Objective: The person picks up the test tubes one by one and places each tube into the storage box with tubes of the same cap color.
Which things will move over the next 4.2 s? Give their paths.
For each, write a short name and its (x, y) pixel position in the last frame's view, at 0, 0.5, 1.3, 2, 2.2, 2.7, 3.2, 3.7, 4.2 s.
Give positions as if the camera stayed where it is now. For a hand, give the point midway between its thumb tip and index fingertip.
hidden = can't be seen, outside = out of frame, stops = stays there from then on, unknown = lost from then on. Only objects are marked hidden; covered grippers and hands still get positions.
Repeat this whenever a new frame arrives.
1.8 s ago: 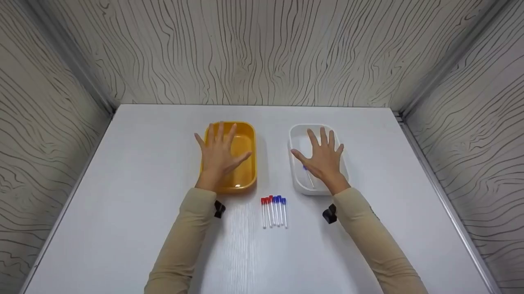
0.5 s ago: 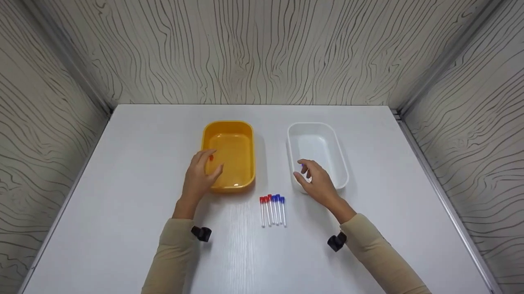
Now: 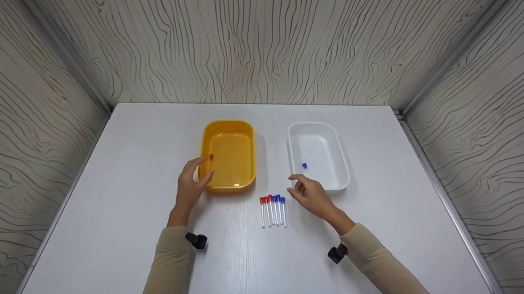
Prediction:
red-capped test tube: (268, 212) (268, 212) (268, 212) (267, 211) (269, 210) (265, 202) (253, 187) (242, 171) (232, 165)
right hand: (295, 192) (282, 212) (275, 217) (275, 217) (276, 218) (270, 210) (257, 194) (246, 179) (236, 172)

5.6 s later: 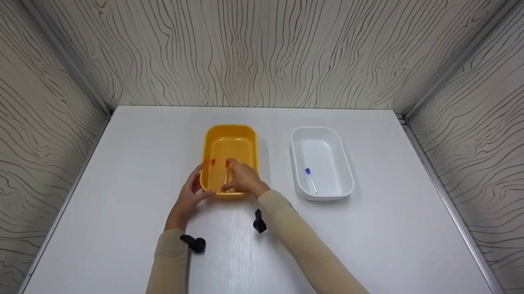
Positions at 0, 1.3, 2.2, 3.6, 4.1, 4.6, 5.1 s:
right hand: (230, 181) (234, 182) (257, 192) (271, 225) (270, 226) (269, 224) (265, 217)

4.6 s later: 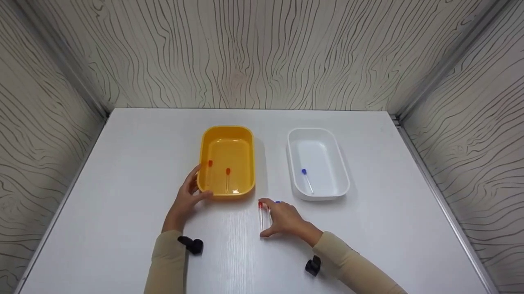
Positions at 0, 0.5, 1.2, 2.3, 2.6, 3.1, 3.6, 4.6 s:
red-capped test tube: (261, 218) (258, 211) (248, 195) (230, 173) (226, 172) (223, 174) (223, 177) (223, 182)
right hand: (266, 225) (262, 217) (252, 202) (234, 180) (231, 178) (227, 180) (228, 183) (229, 184)

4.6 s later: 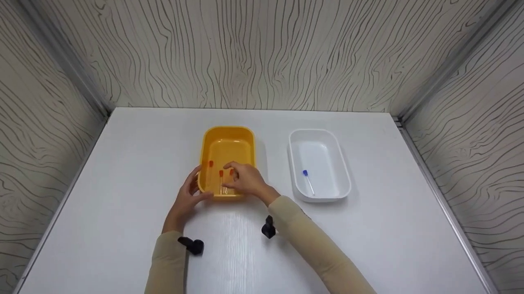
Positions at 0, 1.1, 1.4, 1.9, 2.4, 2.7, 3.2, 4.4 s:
red-capped test tube: (272, 219) (272, 219) (272, 219) (272, 219) (272, 219) (272, 219) (271, 218) (256, 190)
right hand: (230, 184) (256, 207) (265, 217) (273, 222) (277, 226) (277, 227) (276, 226) (260, 197)

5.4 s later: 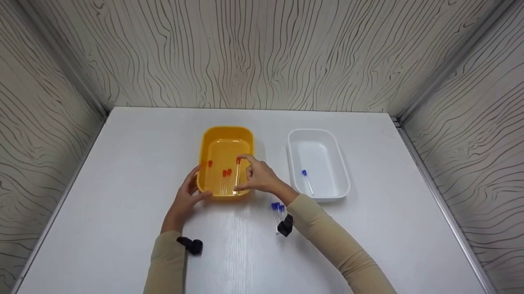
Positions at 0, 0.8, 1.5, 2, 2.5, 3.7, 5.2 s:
red-capped test tube: (237, 174) (224, 175) (221, 177) (214, 182) stops
right hand: (242, 180) (229, 181) (225, 184) (226, 184) (227, 180) (283, 190) (349, 191)

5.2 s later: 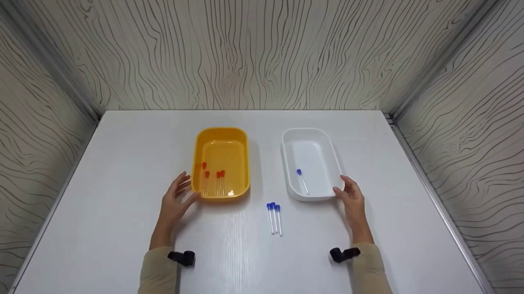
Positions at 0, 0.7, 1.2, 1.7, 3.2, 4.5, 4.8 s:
blue-capped test tube: (271, 219) (271, 219) (271, 219) (271, 219) (269, 215) (301, 187) (311, 179)
left hand: (200, 189) (217, 206) (261, 223) (277, 226) (277, 222) (308, 194) (318, 187)

